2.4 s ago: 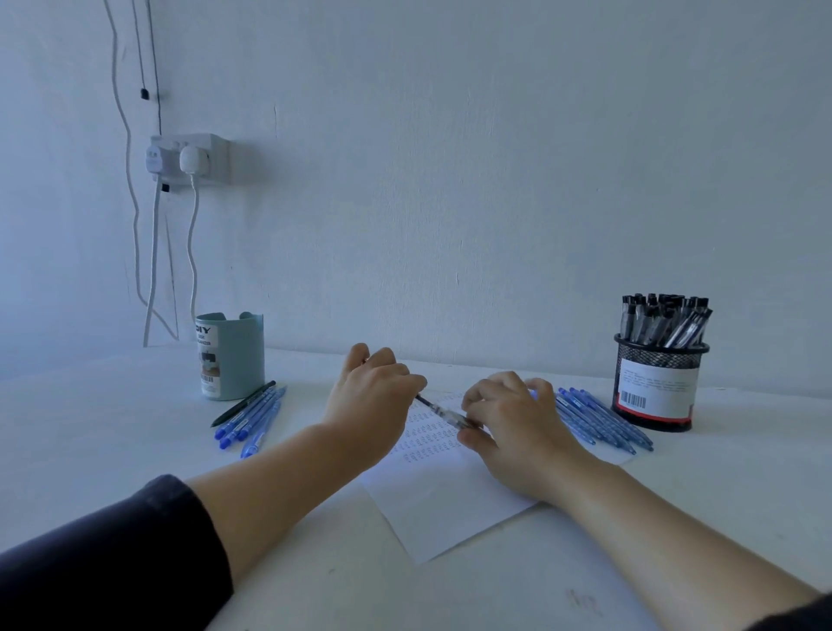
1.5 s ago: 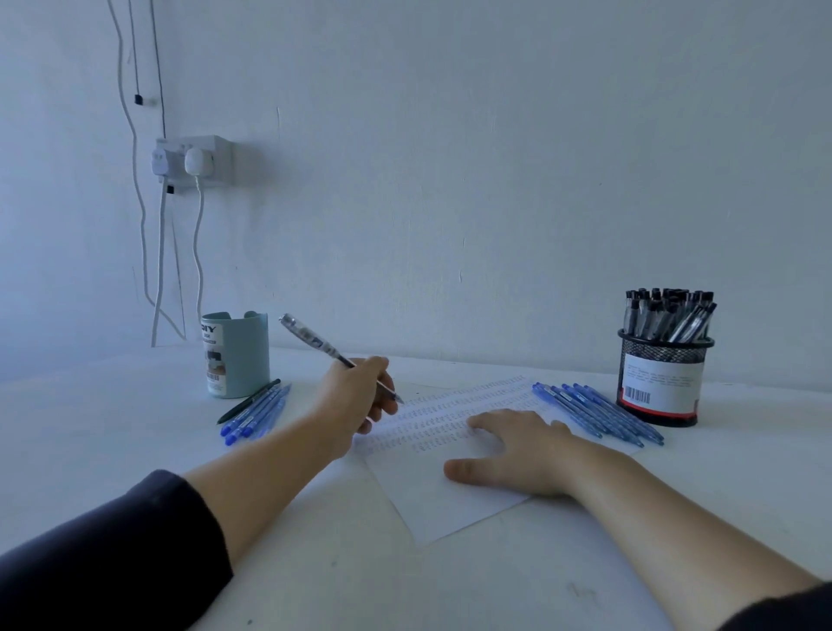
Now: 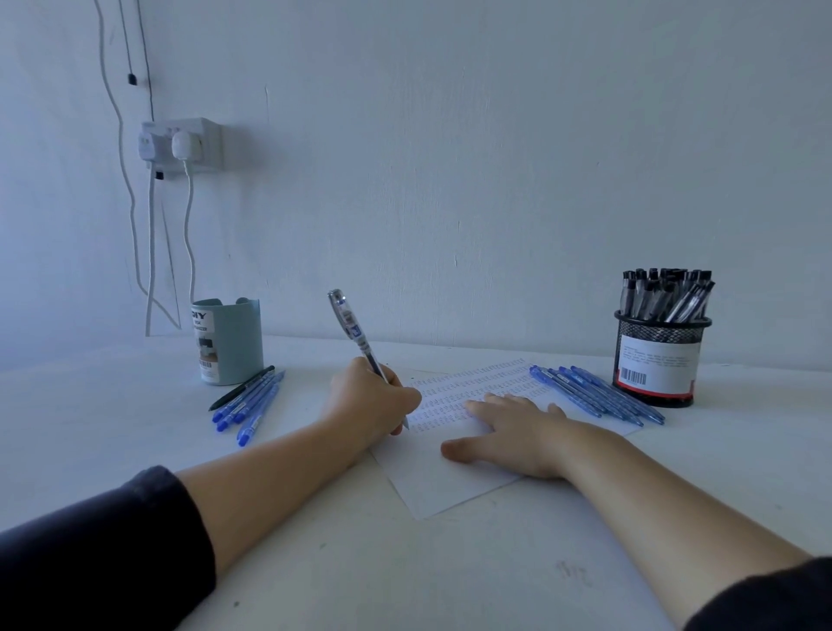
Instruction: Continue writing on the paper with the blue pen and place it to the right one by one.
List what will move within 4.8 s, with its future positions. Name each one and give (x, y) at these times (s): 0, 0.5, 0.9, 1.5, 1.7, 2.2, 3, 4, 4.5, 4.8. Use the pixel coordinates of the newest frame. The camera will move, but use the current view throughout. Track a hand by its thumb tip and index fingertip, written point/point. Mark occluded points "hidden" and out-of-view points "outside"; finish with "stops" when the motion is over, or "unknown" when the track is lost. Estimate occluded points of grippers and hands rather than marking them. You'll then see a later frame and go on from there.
clear capped pen with dark ink: (369, 358) (370, 356) (370, 355) (370, 356) (373, 356) (374, 356) (378, 368) (377, 372) (375, 327) (384, 341)
left hand: (400, 403)/(402, 409) (399, 402)/(402, 406) (398, 403)/(402, 409) (403, 403)/(406, 411) (402, 404)/(403, 412) (402, 404)/(403, 412) (428, 358)/(381, 384) (447, 381)/(411, 371) (360, 296)/(360, 284) (351, 317)/(346, 310)
right hand: (438, 444)/(458, 398) (439, 444)/(459, 396) (438, 445)/(459, 397) (437, 446)/(459, 397) (437, 445)/(459, 397) (436, 446)/(459, 398) (454, 356)/(457, 340) (454, 385)/(447, 396) (481, 380)/(478, 386) (479, 382)/(477, 388)

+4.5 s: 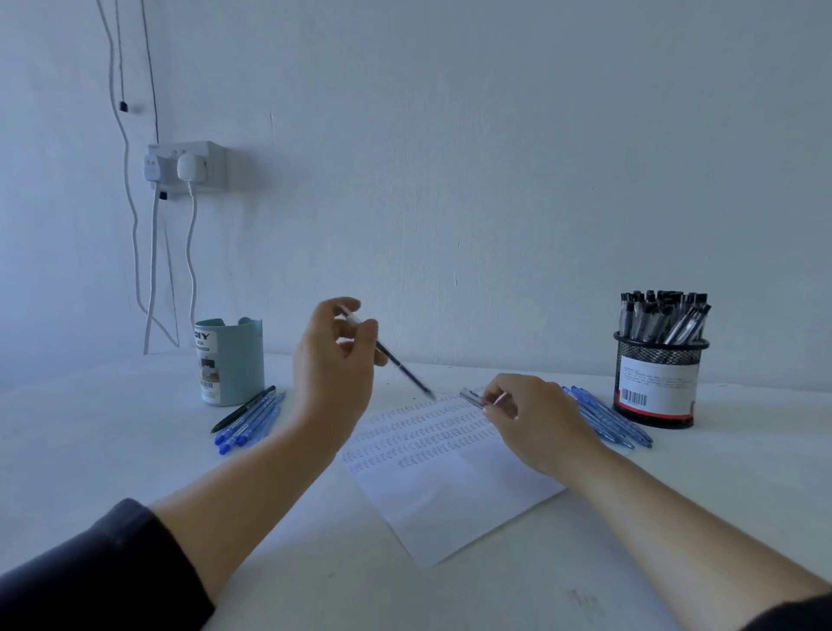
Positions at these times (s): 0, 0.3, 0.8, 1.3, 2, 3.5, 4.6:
clear capped pen with dark ink: (383, 351) (391, 364) (423, 383) (450, 382) (620, 418) stops
blue retractable pen: (266, 420) (266, 420) (266, 420) (266, 420) (266, 420) (309, 350) (304, 355)
left hand: (365, 319)/(366, 306) (356, 339)/(350, 332) (380, 353)/(388, 371) (395, 356)/(404, 375) (388, 394)/(396, 404) (346, 341)/(344, 352) (261, 304)/(314, 328)
right hand: (485, 401)/(481, 407) (483, 404)/(481, 409) (482, 395)/(473, 407) (496, 387)/(491, 396) (594, 400)/(609, 392) (414, 483)/(414, 448) (414, 482)/(411, 449)

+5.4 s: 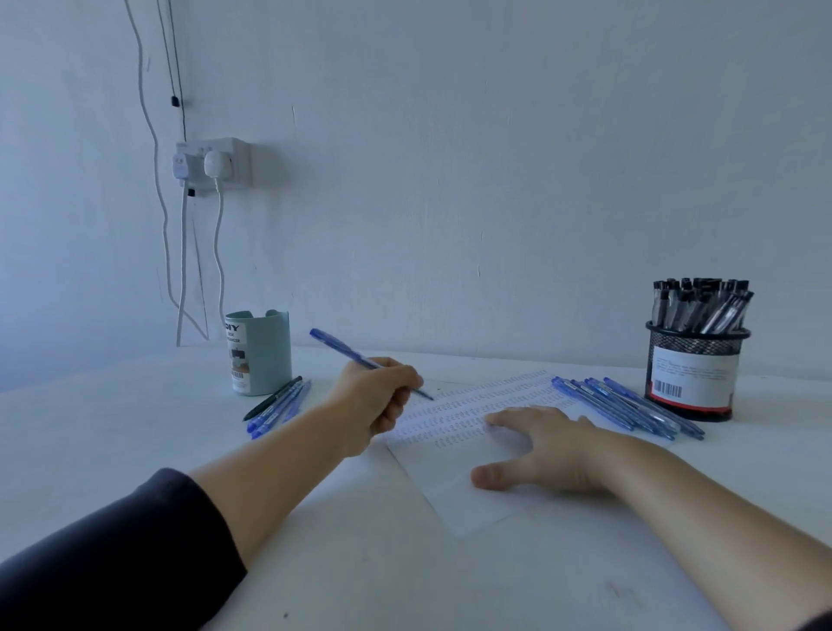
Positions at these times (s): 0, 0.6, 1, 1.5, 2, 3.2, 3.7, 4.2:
blue retractable pen: (370, 366) (395, 381) (400, 383) (400, 383) (402, 382) (406, 383) (364, 368) (393, 377)
left hand: (421, 388)/(409, 387) (423, 415)/(425, 419) (428, 416)/(428, 421) (426, 415)/(426, 420) (427, 417)/(425, 423) (432, 418)/(430, 427) (382, 363)/(392, 366) (390, 345)/(402, 363)
right hand: (463, 474)/(475, 412) (462, 476)/(440, 429) stops

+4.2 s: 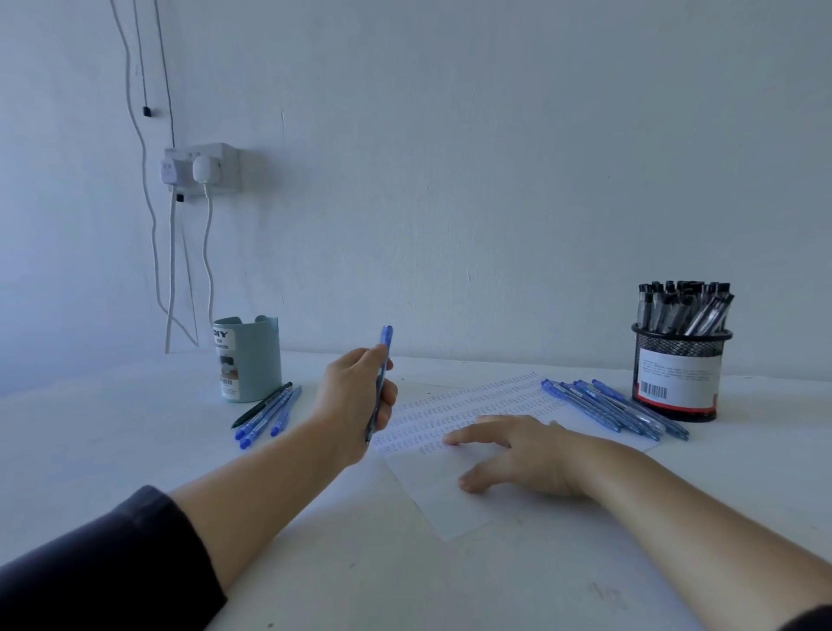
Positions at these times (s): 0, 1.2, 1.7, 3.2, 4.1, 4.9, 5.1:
blue retractable pen: (380, 383) (501, 376) (643, 409) (630, 406) stops
blue retractable pen: (286, 411) (286, 411) (286, 411) (329, 407) (329, 348) (329, 371) (364, 363)
dark green pen: (261, 405) (261, 405) (261, 405) (332, 399) hidden hidden (296, 392)
blue retractable pen: (261, 415) (261, 415) (261, 415) (339, 408) (293, 424) stops
left hand: (378, 350)/(390, 368) (424, 379)/(410, 361) (418, 399)/(423, 389) (314, 411)/(312, 411) (304, 302)/(328, 317) (349, 340)/(376, 338) (353, 322)/(408, 381)
right hand: (448, 481)/(429, 435) (539, 378)/(528, 384) (655, 406)/(652, 401) (457, 484)/(438, 438) (450, 486)/(437, 438) (454, 489)/(436, 448) (446, 483)/(439, 437)

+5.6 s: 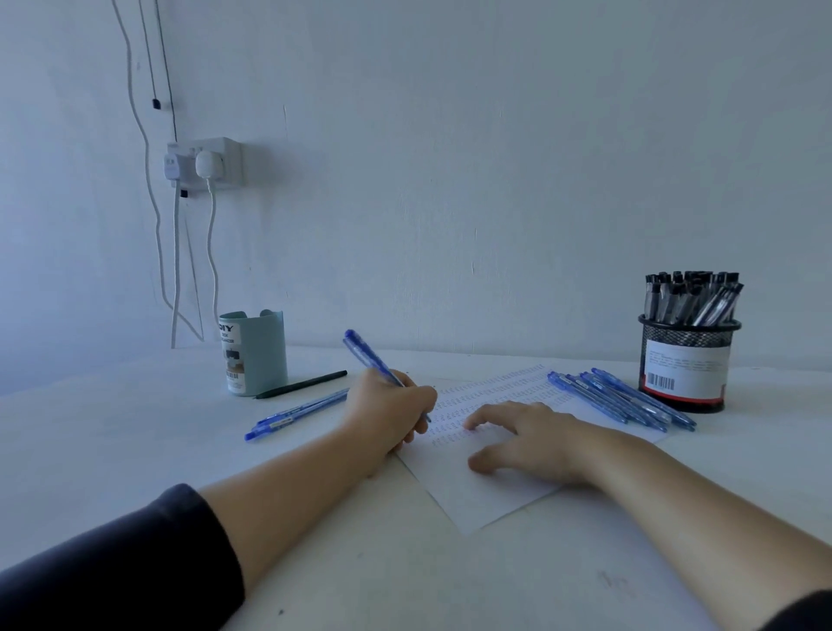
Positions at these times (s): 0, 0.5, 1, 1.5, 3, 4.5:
blue retractable pen: (387, 375) (401, 379) (402, 379) (404, 379) (401, 377) (393, 381)
left hand: (422, 407)/(424, 410) (423, 416)/(423, 419) (425, 416)/(425, 420) (427, 415)/(427, 420) (427, 410)/(426, 420) (388, 342)/(408, 370)

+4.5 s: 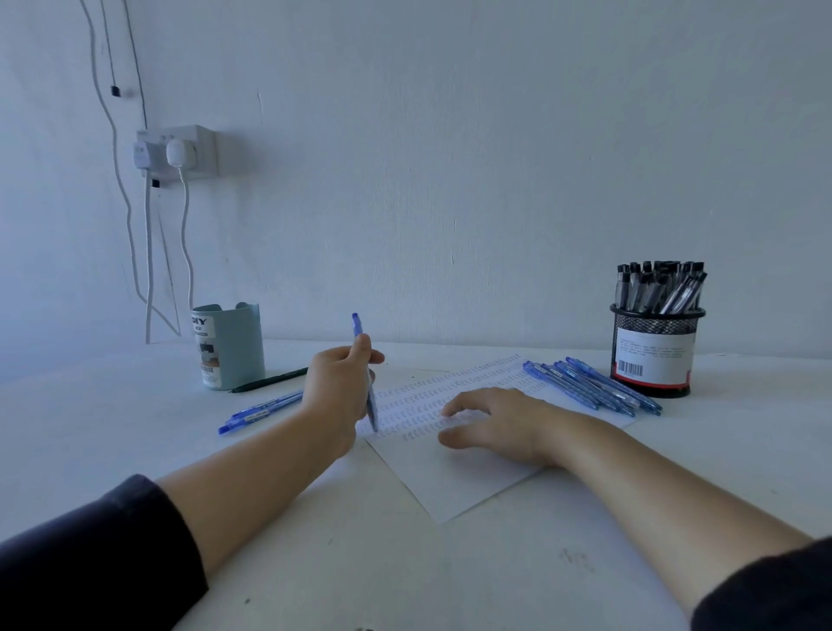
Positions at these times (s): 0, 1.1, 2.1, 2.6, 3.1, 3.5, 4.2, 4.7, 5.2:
blue retractable pen: (367, 372) (606, 387) stops
blue retractable pen: (276, 405) (276, 405) (281, 395) (292, 370) (347, 318) (334, 333) (342, 341) (318, 340) (335, 358)
left hand: (363, 333)/(384, 361) (412, 385)/(424, 399) (279, 388)/(283, 390) (280, 375)/(304, 367) (362, 316)/(362, 340) (347, 329)/(297, 293) (349, 338)/(313, 290) (339, 310)/(327, 340) (387, 376)/(384, 384)
right hand: (425, 436)/(427, 417) (608, 381)/(608, 377) (451, 426)/(452, 416) stops

